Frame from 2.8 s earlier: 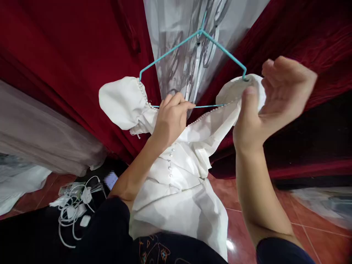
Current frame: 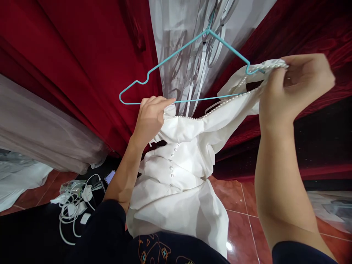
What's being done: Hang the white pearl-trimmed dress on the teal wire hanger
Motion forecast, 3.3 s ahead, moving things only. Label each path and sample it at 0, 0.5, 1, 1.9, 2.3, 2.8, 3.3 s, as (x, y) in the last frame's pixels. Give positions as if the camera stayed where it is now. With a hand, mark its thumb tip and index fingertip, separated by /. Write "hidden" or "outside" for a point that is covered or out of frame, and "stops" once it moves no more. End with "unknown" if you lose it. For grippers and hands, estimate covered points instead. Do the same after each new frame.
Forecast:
white pearl-trimmed dress: (179, 165) (179, 170) (178, 171) (180, 172) stops
teal wire hanger: (201, 70) (210, 69) stops
left hand: (159, 109)/(178, 103) (163, 111)/(182, 105) (165, 111)/(178, 104) (128, 85)/(129, 83) (122, 83)/(129, 71) (127, 80)/(133, 70) (150, 70)/(161, 64)
right hand: (279, 65)/(277, 66) (242, 120)/(239, 121) (213, 110)/(204, 109) (212, 109)/(203, 107) (210, 109)/(202, 106) (210, 109)/(201, 106) (212, 109)/(204, 108)

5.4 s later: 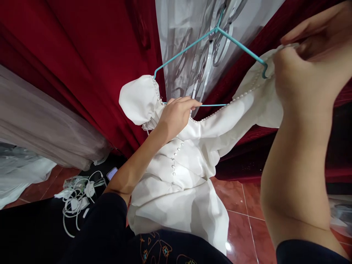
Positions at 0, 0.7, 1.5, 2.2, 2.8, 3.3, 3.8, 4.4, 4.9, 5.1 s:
left hand: (184, 108)/(200, 110) (187, 108)/(198, 110) (150, 74)/(149, 74) (162, 123)/(173, 123) (178, 112)/(190, 109) (173, 111)/(189, 107) (171, 110)/(188, 105) (175, 111)/(190, 105) (140, 116)/(140, 105) (119, 99)/(114, 88)

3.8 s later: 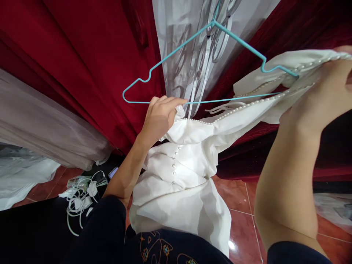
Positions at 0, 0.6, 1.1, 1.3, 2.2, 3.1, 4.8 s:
white pearl-trimmed dress: (180, 165) (181, 171) (182, 172) (182, 170) (183, 172) (182, 172) hidden
left hand: (170, 110)/(186, 104) (173, 110)/(189, 104) (139, 116)/(138, 105) (118, 100)/(112, 89) (128, 93)/(136, 85) (172, 85)/(187, 69) (184, 107)/(200, 108)

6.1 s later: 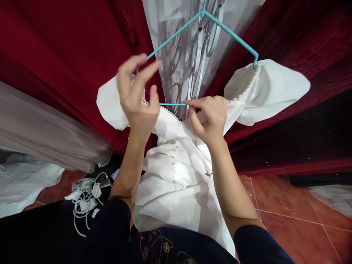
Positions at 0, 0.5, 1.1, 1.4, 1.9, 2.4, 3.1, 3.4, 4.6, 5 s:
teal wire hanger: (200, 62) (202, 62) (201, 62) (202, 63) (205, 62) (197, 61) (210, 59) (206, 61) (208, 60) (210, 58)
left hand: (153, 85)/(160, 69) (116, 70)/(122, 77) (150, 115)/(158, 114) (169, 108)/(182, 103) (168, 107)/(182, 105) (163, 107)/(177, 104) (166, 108)/(172, 101) (113, 94)/(108, 100) (174, 102)/(188, 94) (178, 101)/(197, 100)

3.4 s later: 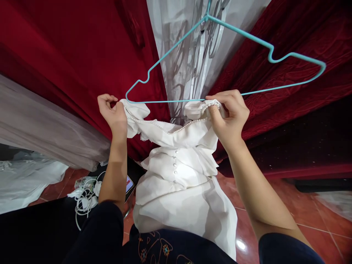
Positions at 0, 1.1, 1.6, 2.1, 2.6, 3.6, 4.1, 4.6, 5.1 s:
teal wire hanger: (209, 62) (210, 60) (213, 59) (209, 62) (204, 63) (202, 62) (205, 63) (204, 62) (199, 61)
left hand: (116, 93)/(112, 100) (177, 102)/(190, 94) (180, 101)/(199, 100) (180, 104)/(199, 103) (176, 103)/(195, 103) (174, 104)/(193, 101) (176, 106)/(196, 103) (176, 105)/(194, 103) (171, 104)/(191, 101)
right hand: (210, 105)/(205, 101) (211, 104)/(206, 101) (237, 105)/(234, 95) (300, 85)/(310, 81) (301, 61)/(302, 45) (289, 77)/(285, 66) (291, 84)/(285, 75) (273, 47)/(261, 36) (240, 58)/(241, 44)

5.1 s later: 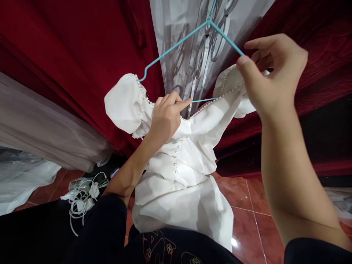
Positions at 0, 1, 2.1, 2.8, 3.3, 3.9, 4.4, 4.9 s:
white pearl-trimmed dress: (182, 163) (185, 165) (181, 169) (178, 169) (178, 166) (182, 170) stops
teal wire hanger: (202, 65) (206, 67) (204, 72) (198, 72) (188, 69) (212, 65) (216, 65) (212, 65)
left hand: (174, 105)/(193, 103) (151, 89)/(142, 73) (133, 122)/(142, 123) (163, 107)/(184, 103) (152, 102)/(172, 99) (168, 106)/(187, 103) (134, 110)/(130, 109) (153, 53)/(134, 65)
right hand: (241, 64)/(243, 51) (197, 108)/(189, 106) (195, 104)/(195, 105) (196, 114)/(192, 103) unknown

